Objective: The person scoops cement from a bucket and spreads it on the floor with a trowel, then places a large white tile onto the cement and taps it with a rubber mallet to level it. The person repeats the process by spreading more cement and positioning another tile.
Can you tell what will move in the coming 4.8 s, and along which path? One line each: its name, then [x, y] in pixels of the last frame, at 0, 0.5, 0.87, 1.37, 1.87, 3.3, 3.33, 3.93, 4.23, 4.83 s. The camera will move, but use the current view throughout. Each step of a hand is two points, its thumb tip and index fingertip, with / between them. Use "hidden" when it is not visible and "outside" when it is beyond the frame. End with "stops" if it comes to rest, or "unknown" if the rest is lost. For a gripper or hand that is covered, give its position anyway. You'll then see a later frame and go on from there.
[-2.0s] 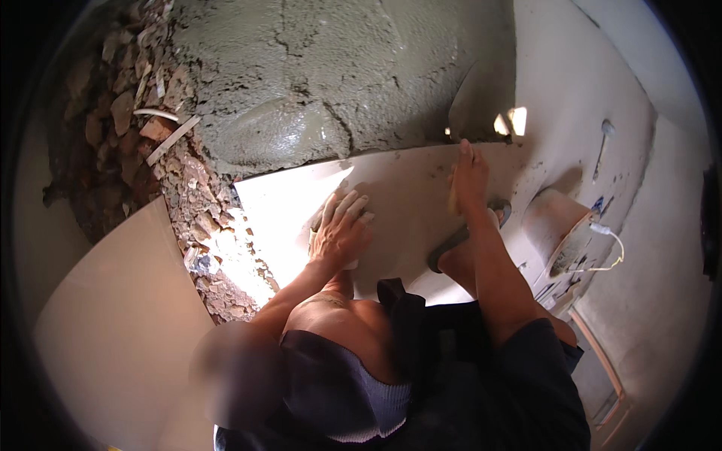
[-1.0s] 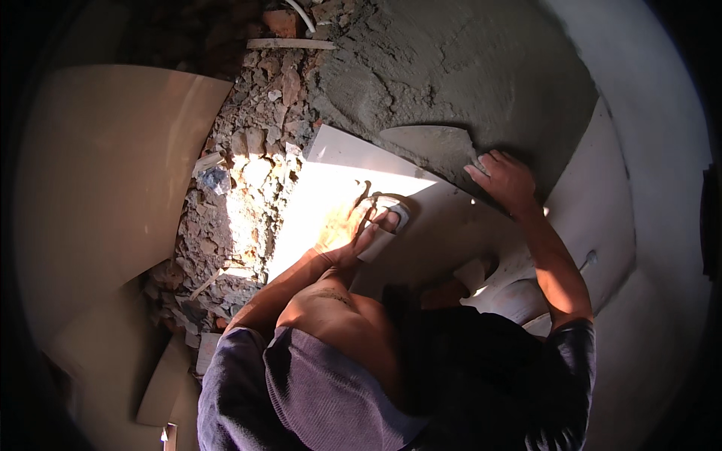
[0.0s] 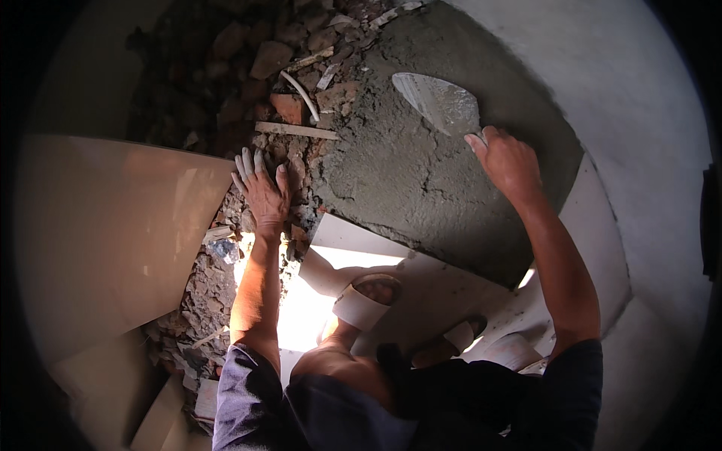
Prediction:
metal trowel with wooden handle: [447, 109] [430, 75] [468, 50] [425, 36] [458, 48] [584, 179] [585, 178] [545, 194] [412, 200] [506, 277]
right hand: [469, 140]/[488, 143] [467, 94]/[484, 96] [487, 73]/[500, 82] [447, 60]/[464, 69] [474, 75]/[485, 90] [575, 203]/[581, 204] [576, 204]/[582, 205] [527, 222]/[532, 222] [442, 247]/[452, 241] [521, 305]/[529, 298]

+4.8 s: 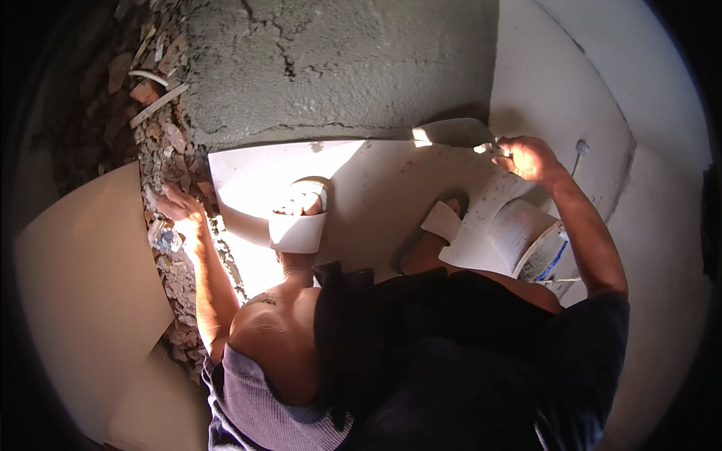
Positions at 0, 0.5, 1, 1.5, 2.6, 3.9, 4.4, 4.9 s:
metal trowel with wooden handle: [463, 133] [521, 140] [578, 222] [524, 257] [520, 265] [315, 76] [278, 71] [279, 7]
left hand: [157, 181]/[140, 179] [155, 166]/[139, 165] [143, 123]/[130, 118] [502, 181]/[522, 162] [475, 258]/[494, 243] [246, 228]/[233, 212] [242, 233]/[232, 221] [232, 234]/[222, 221]
right hand: [497, 160]/[504, 149] [547, 172]/[550, 161] [570, 265]/[571, 262] [529, 278]/[526, 286] [517, 288]/[510, 292] [320, 115]/[324, 117] [305, 103]/[315, 109] [318, 18]/[328, 11]

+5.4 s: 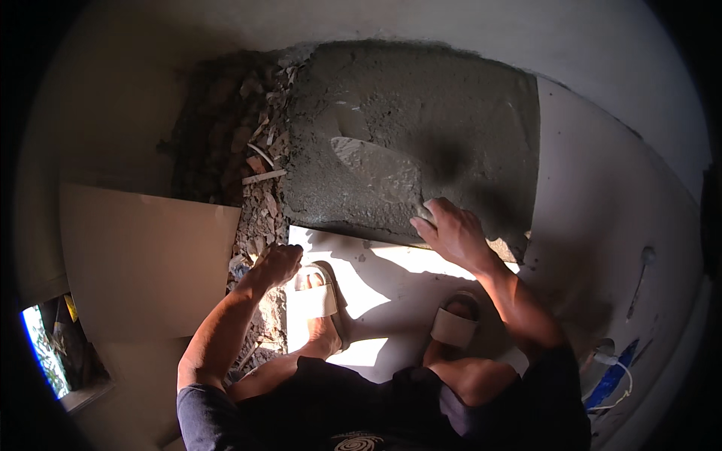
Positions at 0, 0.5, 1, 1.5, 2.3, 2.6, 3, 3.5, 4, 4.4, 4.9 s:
metal trowel with wooden handle: [386, 175] [560, 303] [573, 396] hidden hidden hidden hidden hidden hidden [559, 394] [559, 394]
large white glossy tile: [147, 262] [147, 262] [147, 262] [147, 262] [134, 266] [130, 260] [113, 278] [127, 226] [127, 162] [290, 125] [420, 155]
left hand: [301, 265]/[294, 260] [348, 212]/[351, 202] [336, 195]/[338, 187] [213, 289]/[206, 287] [124, 343]/[132, 335] [118, 350]/[125, 342] [107, 363]/[109, 360] [210, 285]/[224, 258] [141, 277]/[150, 253] [156, 231]/[170, 224] [277, 144]/[272, 153]
right hand: [414, 219]/[428, 212] [538, 360]/[537, 360] [553, 421]/[545, 429] [606, 222]/[605, 216] [157, 154]/[171, 144] [97, 180]/[96, 154] [71, 214]/[64, 193] [80, 179]/[82, 153] unknown

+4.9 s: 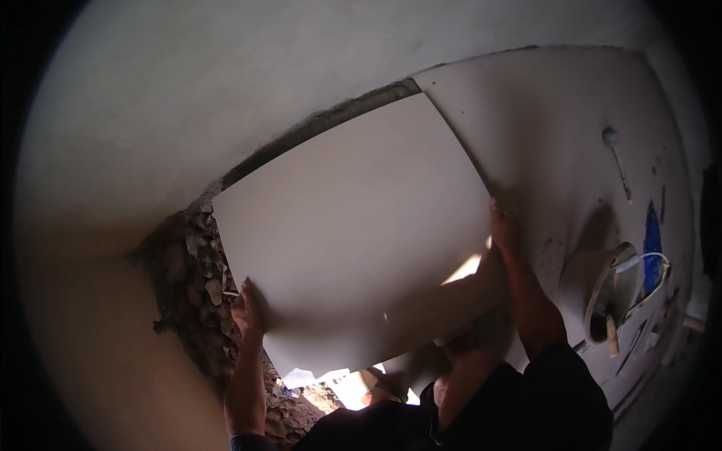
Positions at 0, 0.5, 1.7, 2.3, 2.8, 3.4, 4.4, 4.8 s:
large white glossy tile: [355, 231] [363, 203] [361, 230] [357, 224] [369, 232] [359, 240] [363, 231] [351, 213]
left hand: [244, 285]/[246, 291] [252, 258]/[254, 266] [271, 277]/[273, 289] [277, 271]/[272, 280] [290, 320]/[291, 324] [293, 318]/[295, 323] stops
right hand: [491, 201]/[493, 214] [481, 175]/[487, 199] [480, 159]/[489, 158] [474, 194]/[481, 174] [509, 243]/[514, 235] [498, 247]/[509, 232] [496, 248]/[510, 236] [494, 253]/[507, 239]

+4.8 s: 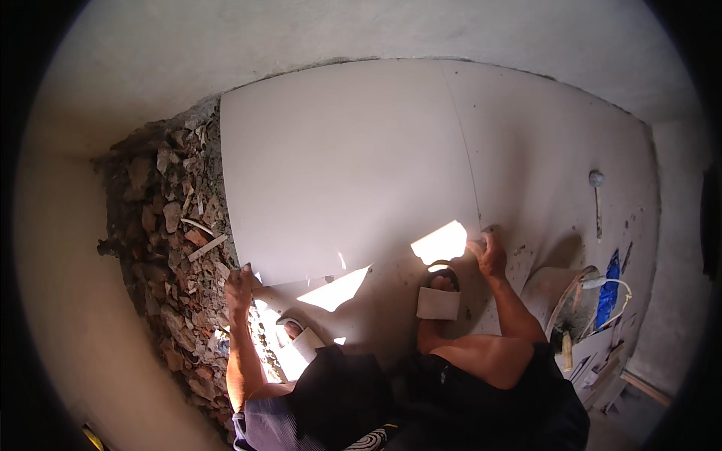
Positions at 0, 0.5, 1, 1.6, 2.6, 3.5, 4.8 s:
large white glossy tile: [344, 163] [345, 164] [342, 161] [305, 204] [309, 195] stops
hatchet with dark handle: hidden hidden hidden hidden [519, 361] [517, 175] [416, 74]
left hand: [247, 266]/[247, 277] [246, 267]/[246, 280] [238, 255]/[241, 262] [208, 291]/[214, 293] [180, 218]/[170, 211] [416, 229]/[402, 208] [387, 271]/[362, 257]
right hand: [468, 244]/[483, 235] [468, 245]/[484, 236] [470, 228]/[480, 233] [432, 256]/[450, 270] [500, 361]/[496, 372] [510, 216]/[517, 222] [434, 95]/[453, 85]

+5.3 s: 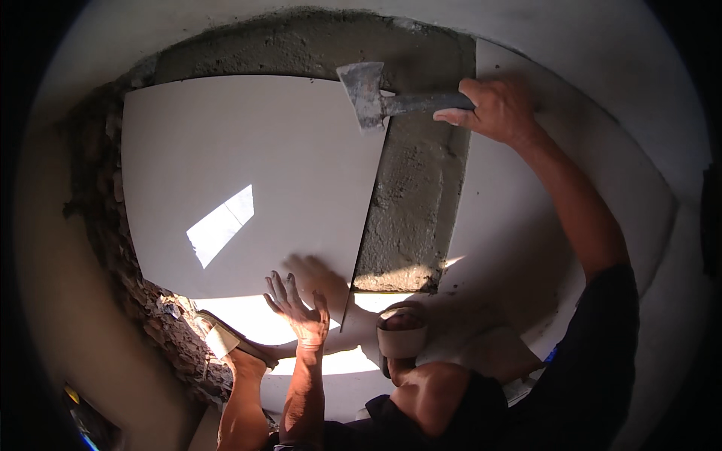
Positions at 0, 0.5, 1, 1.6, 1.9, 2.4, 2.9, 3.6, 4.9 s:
hatchet with dark handle: [400, 103] [416, 49] [443, 62] [443, 90] [437, 54] [443, 80] [468, 59] [452, 68] [527, 280]
left hand: [314, 291]/[289, 273] [297, 287]/[268, 272] [293, 287]/[263, 273] [277, 284]/[246, 272] [296, 283]/[262, 270] [301, 282]/[268, 268] [287, 285]/[254, 274] [286, 290]/[251, 277] [141, 248]/[127, 234]
right hand: [439, 95]/[475, 84] [444, 80]/[482, 76] [470, 84]/[505, 76] [478, 87]/[508, 85] [464, 82]/[501, 83] [481, 90]/[508, 78] [492, 81]/[518, 78] [482, 85]/[508, 79] [513, 289]/[521, 291]

